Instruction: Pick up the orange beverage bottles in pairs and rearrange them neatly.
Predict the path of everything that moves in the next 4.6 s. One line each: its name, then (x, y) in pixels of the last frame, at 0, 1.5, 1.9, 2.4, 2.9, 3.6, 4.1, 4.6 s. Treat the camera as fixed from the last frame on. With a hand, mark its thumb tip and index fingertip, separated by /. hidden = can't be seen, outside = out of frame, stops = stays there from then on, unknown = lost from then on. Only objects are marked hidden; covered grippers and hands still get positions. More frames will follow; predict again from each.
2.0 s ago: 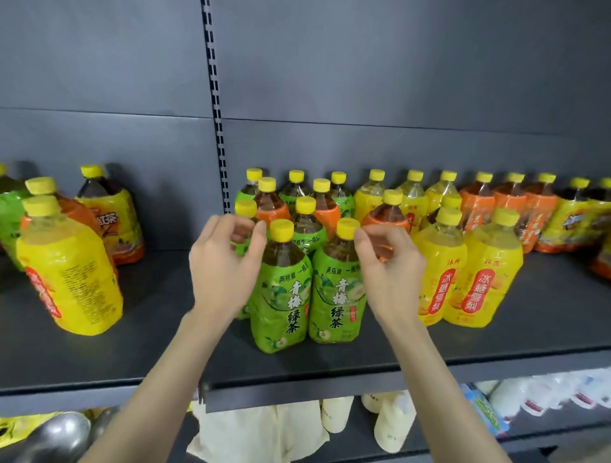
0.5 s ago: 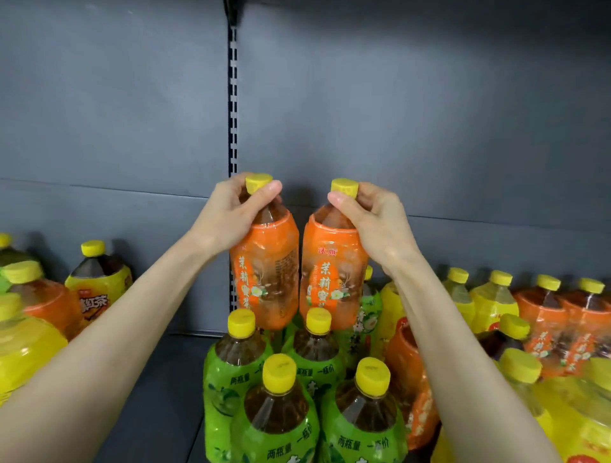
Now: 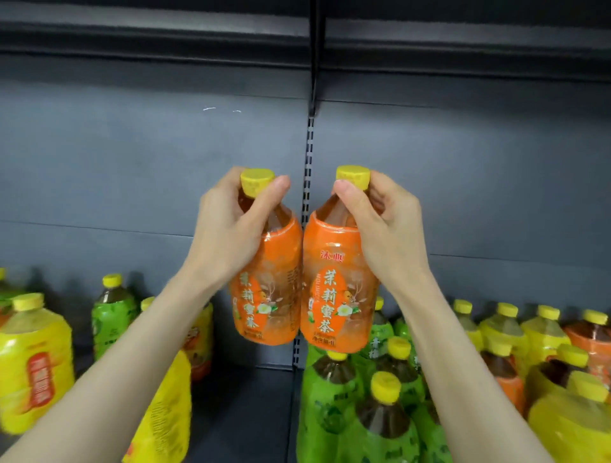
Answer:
orange jasmine tea bottle: (266, 267) outside outside outside outside outside outside outside
orange jasmine tea bottle: (340, 269) outside outside outside outside outside outside outside
left hand: (278, 173)/(273, 191) (154, 462)/(148, 399) outside/(151, 440) outside outside outside outside outside
right hand: (340, 179)/(332, 183) outside/(265, 433) outside/(265, 455) outside outside outside outside outside

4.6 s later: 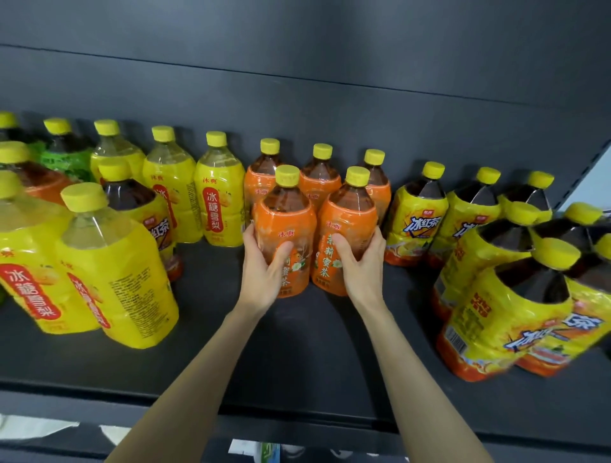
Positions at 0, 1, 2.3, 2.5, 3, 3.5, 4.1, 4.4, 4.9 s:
orange jasmine tea bottle: (36, 179) (36, 179) (36, 179) (36, 179) (36, 179) (36, 222) outside outside outside
yellow pear drink bottle: (33, 263) (33, 263) (88, 243) (88, 242) (92, 232) stops
yellow pear drink bottle: (119, 273) (119, 273) (169, 245) stops
left hand: (292, 239)/(259, 216) (51, 295)/(54, 299) (73, 247)/(55, 219) (72, 249)/(56, 217) outside (21, 164)/(40, 173) outside outside outside
right hand: (331, 233)/(369, 219) (176, 276)/(175, 269) (126, 237)/(197, 212) (130, 238)/(200, 212) (128, 246)/(160, 230) (31, 228)/(84, 190) outside/(25, 236) outside/(6, 246) outside

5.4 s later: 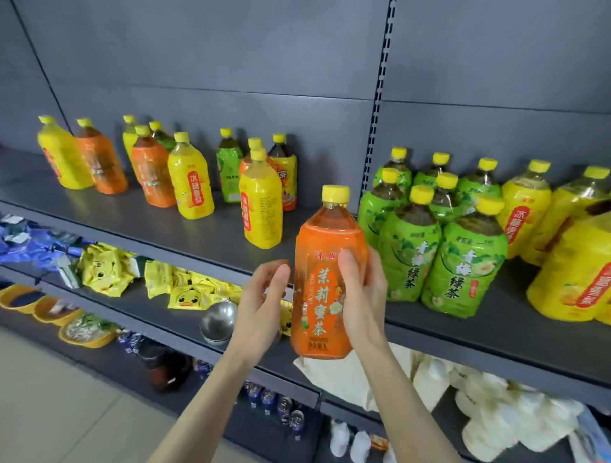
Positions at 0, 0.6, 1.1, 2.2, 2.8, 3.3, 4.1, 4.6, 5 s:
orange jasmine tea bottle: (327, 279) (280, 218) (294, 213) (270, 224) (428, 328) outside outside outside outside
orange jasmine tea bottle: (248, 164) (248, 164) (248, 164) (233, 213) (359, 287) (601, 352) outside outside outside
left hand: (285, 266)/(294, 265) (250, 209)/(244, 199) (256, 202)/(251, 194) (213, 196)/(231, 199) (347, 259)/(363, 260) outside/(600, 308) outside outside outside
right hand: (338, 253)/(343, 240) (287, 202)/(300, 199) (298, 195)/(322, 198) (272, 207)/(294, 210) (453, 307)/(459, 305) outside outside outside outside

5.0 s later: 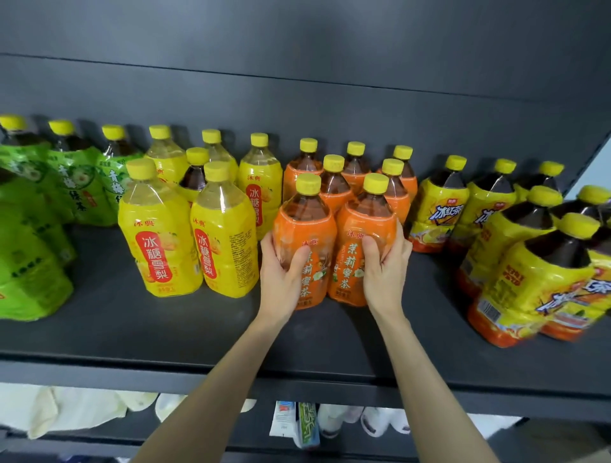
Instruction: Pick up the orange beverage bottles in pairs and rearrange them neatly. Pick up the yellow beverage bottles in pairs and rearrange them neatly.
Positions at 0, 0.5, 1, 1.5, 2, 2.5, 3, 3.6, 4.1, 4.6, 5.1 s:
yellow pear drink bottle: (159, 234) (159, 234) (159, 234) (161, 231) (145, 233) (132, 226) (124, 221) (144, 218) stops
iced tea bottle with yellow label: (194, 179) (194, 179) (194, 179) (194, 179) (194, 179) (184, 210) (157, 215) (118, 266) (136, 271) outside outside
left hand: (307, 242)/(280, 221) (292, 274)/(285, 253) (151, 245)/(148, 243) (149, 223)/(139, 196) (129, 211)/(120, 188) (111, 179)/(119, 163) (89, 175)/(94, 159) (102, 193)/(106, 171) (109, 264)/(128, 250) outside outside
right hand: (364, 234)/(395, 216) (369, 265)/(387, 248) (253, 251)/(251, 245) (182, 218)/(258, 202) (182, 196)/(238, 174) (168, 159)/(196, 146) (150, 171)/(163, 146) (124, 201)/(131, 172) (97, 266)/(164, 230) outside/(19, 221) outside

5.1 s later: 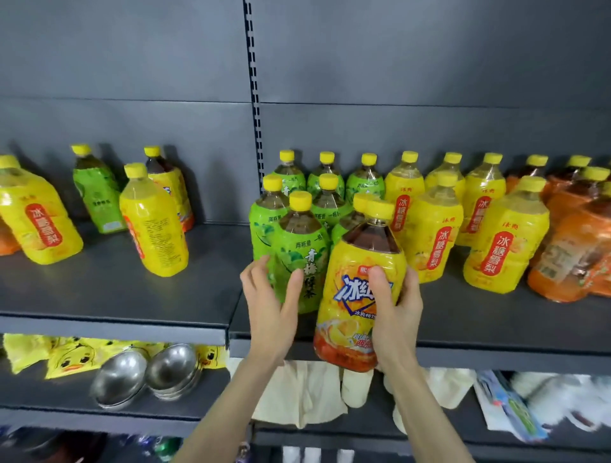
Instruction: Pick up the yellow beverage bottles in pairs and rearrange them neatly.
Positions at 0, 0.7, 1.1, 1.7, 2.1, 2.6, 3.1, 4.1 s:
iced tea bottle with yellow label: (361, 289) (253, 289) (128, 251) (119, 224) (135, 211) (135, 209) (111, 218) (293, 415)
iced tea bottle with yellow label: (169, 189) (169, 189) (169, 189) (169, 189) (169, 193) (160, 206) (144, 232) (269, 346)
yellow pear drink bottle: (153, 224) (153, 224) (153, 224) (170, 213) (185, 198) stops
left hand: (299, 267)/(276, 253) (233, 287)/(249, 276) (131, 252)/(145, 246) (157, 220)/(154, 207) (153, 195)/(136, 185) (145, 203)/(143, 195) (112, 223)/(127, 217) (224, 342)/(254, 323)
right hand: (371, 269)/(381, 251) (282, 267)/(295, 252) (163, 239)/(193, 231) (165, 222)/(202, 219) (177, 214)/(210, 207) (179, 215)/(203, 208) (159, 221)/(183, 216) (373, 354)/(363, 344)

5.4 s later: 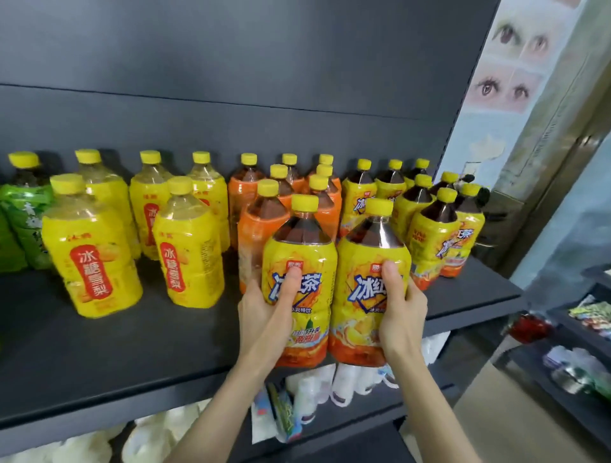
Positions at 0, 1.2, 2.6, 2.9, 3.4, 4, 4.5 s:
iced tea bottle with yellow label: (368, 288) (479, 259) (434, 232) (439, 232) (439, 232) hidden hidden
iced tea bottle with yellow label: (299, 286) (446, 263) (407, 242) (412, 243) (412, 243) hidden hidden
left hand: (296, 269)/(287, 253) (453, 258)/(415, 252) (414, 242)/(385, 237) (414, 254)/(398, 248) (333, 309)/(337, 307) outside outside
right hand: (386, 262)/(369, 276) (494, 247)/(477, 241) (445, 236)/(450, 220) (453, 243)/(448, 237) (381, 267)/(371, 264) outside outside

